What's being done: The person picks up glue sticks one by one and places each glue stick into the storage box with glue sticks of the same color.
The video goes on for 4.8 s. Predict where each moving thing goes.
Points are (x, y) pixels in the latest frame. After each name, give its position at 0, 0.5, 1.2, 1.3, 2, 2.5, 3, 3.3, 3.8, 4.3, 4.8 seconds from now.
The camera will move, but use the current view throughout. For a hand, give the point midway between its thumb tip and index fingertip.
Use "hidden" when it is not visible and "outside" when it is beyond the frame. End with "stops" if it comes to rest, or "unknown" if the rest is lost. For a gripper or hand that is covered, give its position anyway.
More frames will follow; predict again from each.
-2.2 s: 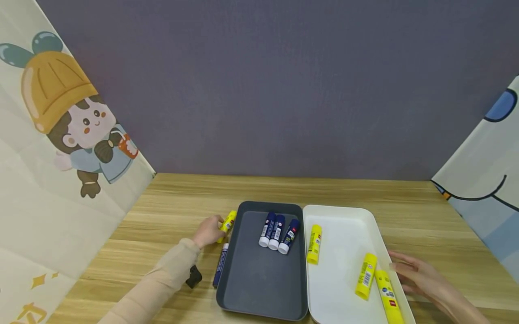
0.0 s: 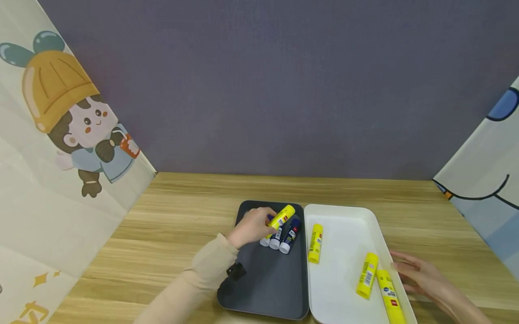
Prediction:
yellow glue stick: (278, 221) (295, 231) (318, 245) (321, 247) (329, 258) (330, 259) (331, 261) stops
left hand: (278, 225) (295, 234) (319, 250) (322, 252) (331, 261) (333, 263) (333, 264) (335, 264) (334, 263) (325, 257) (308, 250)

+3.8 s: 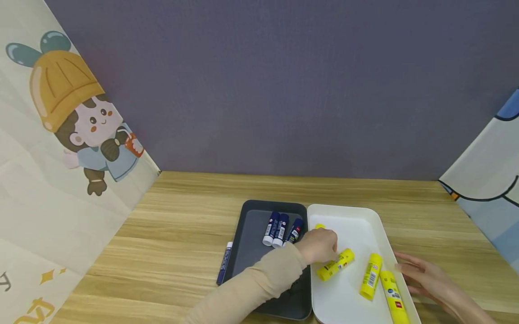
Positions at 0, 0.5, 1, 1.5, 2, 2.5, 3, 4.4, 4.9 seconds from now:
left hand: (339, 259) (330, 253) (313, 246) (295, 240) (273, 232) (250, 231) (236, 239) (235, 253) (233, 254)

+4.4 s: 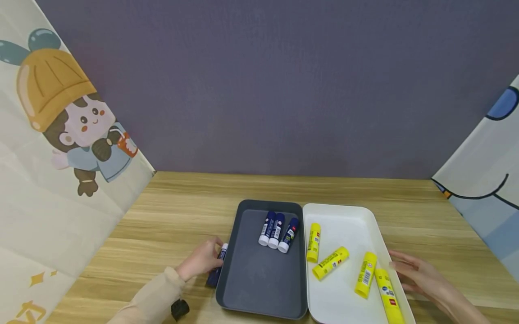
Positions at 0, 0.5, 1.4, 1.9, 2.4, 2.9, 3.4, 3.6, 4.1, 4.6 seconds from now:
dark blue glue stick with a white end: (217, 265) (216, 265) (214, 253) (221, 245) (235, 241) (252, 247) (264, 255) (265, 258) (265, 263) hidden
left hand: (225, 257) (223, 257) (220, 245) (227, 236) (243, 234) (261, 242) (274, 254) (277, 257) (278, 263) unknown

